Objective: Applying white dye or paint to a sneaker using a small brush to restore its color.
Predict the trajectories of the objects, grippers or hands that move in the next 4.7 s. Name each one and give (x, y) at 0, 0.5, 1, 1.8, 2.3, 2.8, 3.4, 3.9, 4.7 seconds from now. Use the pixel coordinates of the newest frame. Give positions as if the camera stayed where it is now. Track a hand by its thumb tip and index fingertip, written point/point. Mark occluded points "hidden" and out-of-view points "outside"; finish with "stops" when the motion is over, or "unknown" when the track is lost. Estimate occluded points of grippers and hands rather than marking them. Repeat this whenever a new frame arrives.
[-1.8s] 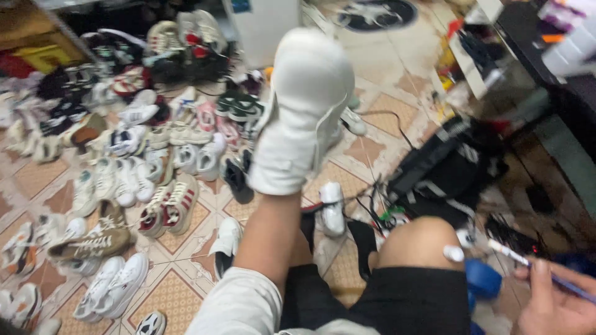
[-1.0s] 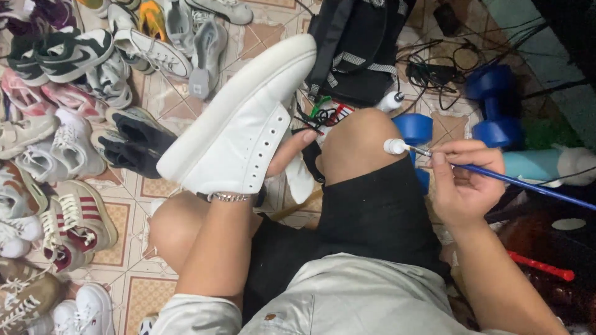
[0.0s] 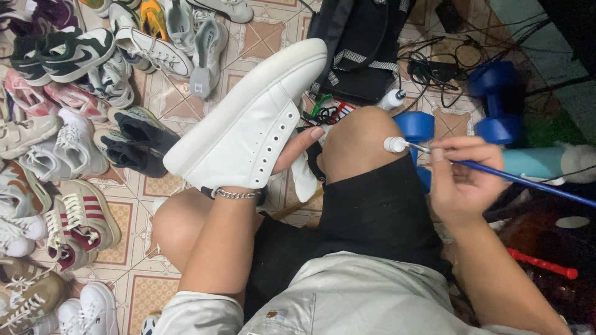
white laceless sneaker with black heel tab: (246, 119) (262, 137) (263, 139) (265, 134) (265, 138) (262, 140) (260, 143) (255, 138) (255, 140)
blue-handled paintbrush: (505, 175) (468, 133) (458, 130) (451, 143) (462, 126) (474, 105) (474, 93) (463, 96) (467, 95)
left hand: (317, 131)/(296, 89) (322, 136)/(317, 99) (314, 136)/(329, 113) (297, 132)/(326, 123) (301, 136)/(331, 125) (307, 143)/(323, 120) (318, 151)/(310, 108) (323, 150)/(309, 100) (324, 150)/(312, 101)
right hand: (437, 152)/(459, 154) (413, 118)/(442, 118) (373, 103)/(397, 102) (364, 113)/(390, 115) (372, 101)/(398, 102) (392, 73)/(406, 85) (400, 66)/(413, 75) (391, 69)/(405, 80) (388, 69)/(403, 80)

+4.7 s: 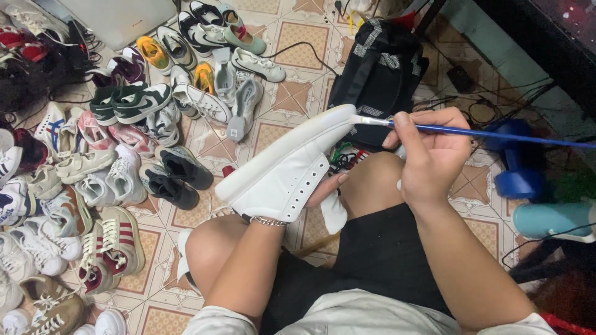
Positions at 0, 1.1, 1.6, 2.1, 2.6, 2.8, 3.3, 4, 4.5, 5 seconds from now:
blue-handled paintbrush: (473, 132) (474, 152) (479, 147) (457, 164) (465, 163) (452, 170) (459, 163) (457, 181) (464, 165) (474, 158)
right hand: (402, 110)/(416, 119) (399, 123)/(414, 134) (414, 122)/(435, 128) (376, 142)/(397, 144) (396, 133)/(420, 139) (371, 144)/(392, 145) (388, 126)/(409, 133) (371, 148)/(392, 151) (381, 135)/(400, 139) (397, 127)/(415, 133)

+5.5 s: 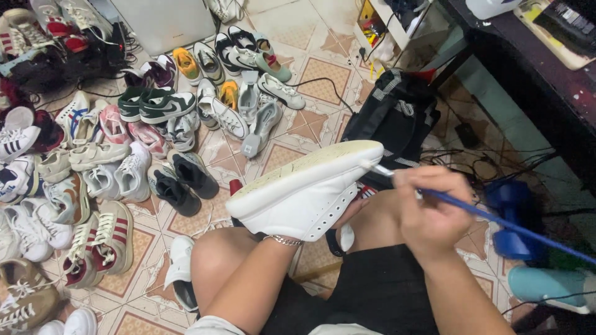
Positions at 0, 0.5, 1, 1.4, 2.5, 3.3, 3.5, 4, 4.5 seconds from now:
blue-handled paintbrush: (481, 213) (498, 201) (527, 225) (523, 248) (522, 255) (469, 228) (477, 223) (475, 229) (457, 237)
right hand: (395, 168)/(411, 187) (416, 155)/(430, 171) (485, 208)/(532, 212) (459, 225)/(483, 227) (448, 226)/(468, 227) (403, 176)/(416, 201) (415, 165)/(422, 189) (400, 167)/(410, 194) (374, 178)/(384, 200)

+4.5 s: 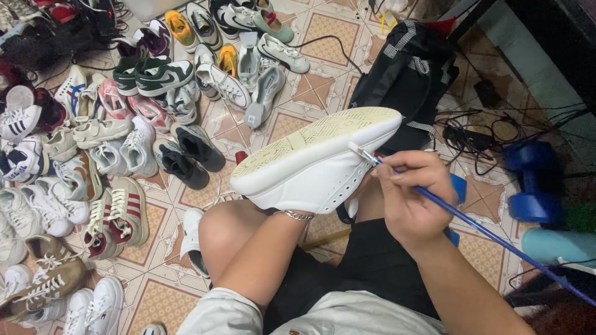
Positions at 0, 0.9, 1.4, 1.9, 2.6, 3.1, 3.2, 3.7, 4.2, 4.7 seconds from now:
blue-handled paintbrush: (470, 221) (482, 214) (497, 204) (500, 211) (506, 196) (505, 203) (501, 208) (489, 193) (496, 202) (477, 219)
right hand: (381, 159)/(391, 183) (403, 142)/(408, 170) (429, 146)/(449, 159) (431, 150)/(439, 180) (428, 153)/(448, 163) (436, 144)/(445, 170) (429, 148)/(437, 178) (414, 139)/(426, 166) (420, 141)/(426, 170) (394, 161)/(405, 189)

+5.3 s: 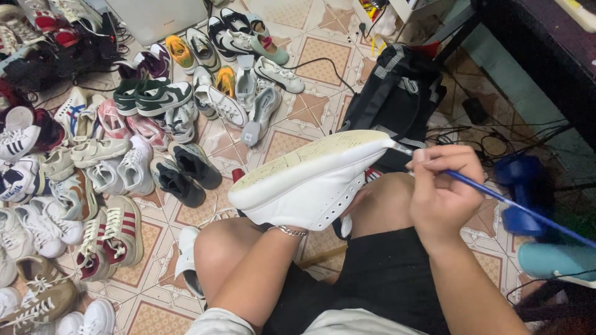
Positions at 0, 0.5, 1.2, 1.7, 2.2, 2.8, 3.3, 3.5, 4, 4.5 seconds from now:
white laceless sneaker with black heel tab: hidden hidden (298, 162) (253, 159) (260, 127) (286, 125) (310, 136) (333, 148) (335, 153) (337, 152)
blue-handled paintbrush: (494, 195) (496, 191) (515, 203) (541, 237) (522, 231) (538, 237) (518, 222) (483, 211) (430, 206) (427, 206)
right hand: (420, 146)/(424, 172) (425, 157)/(442, 166) (490, 187)/(513, 196) (471, 211)/(495, 216) (458, 209)/(477, 213) (455, 209)/(474, 212) (483, 209)/(507, 212) (436, 204)/(467, 202) (370, 204)/(389, 201) (371, 199)/(389, 200)

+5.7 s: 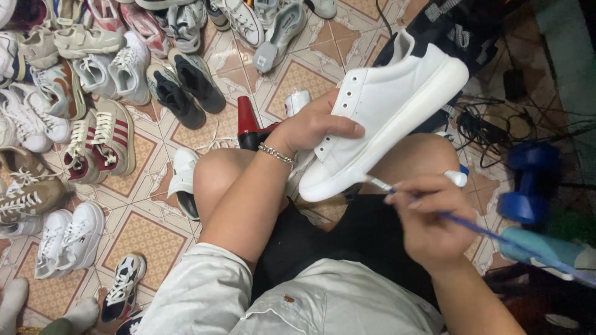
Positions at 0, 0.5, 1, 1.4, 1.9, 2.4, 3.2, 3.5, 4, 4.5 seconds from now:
blue-handled paintbrush: (480, 230) (494, 208) (487, 209) (471, 219) (479, 210) (462, 226) (473, 205) (476, 196) (479, 199) (482, 198)
left hand: (353, 132)/(365, 105) (355, 136)/(370, 116) (358, 141)/(375, 124) (360, 140)/(374, 129) stops
right hand: (399, 197)/(422, 204) (418, 178)/(443, 185) (410, 182)/(436, 188) (392, 190)/(414, 196) (402, 175)/(423, 186) (382, 196)/(404, 203) (399, 176)/(421, 185) (405, 172)/(427, 179) (407, 171)/(430, 180) (410, 172)/(431, 181)

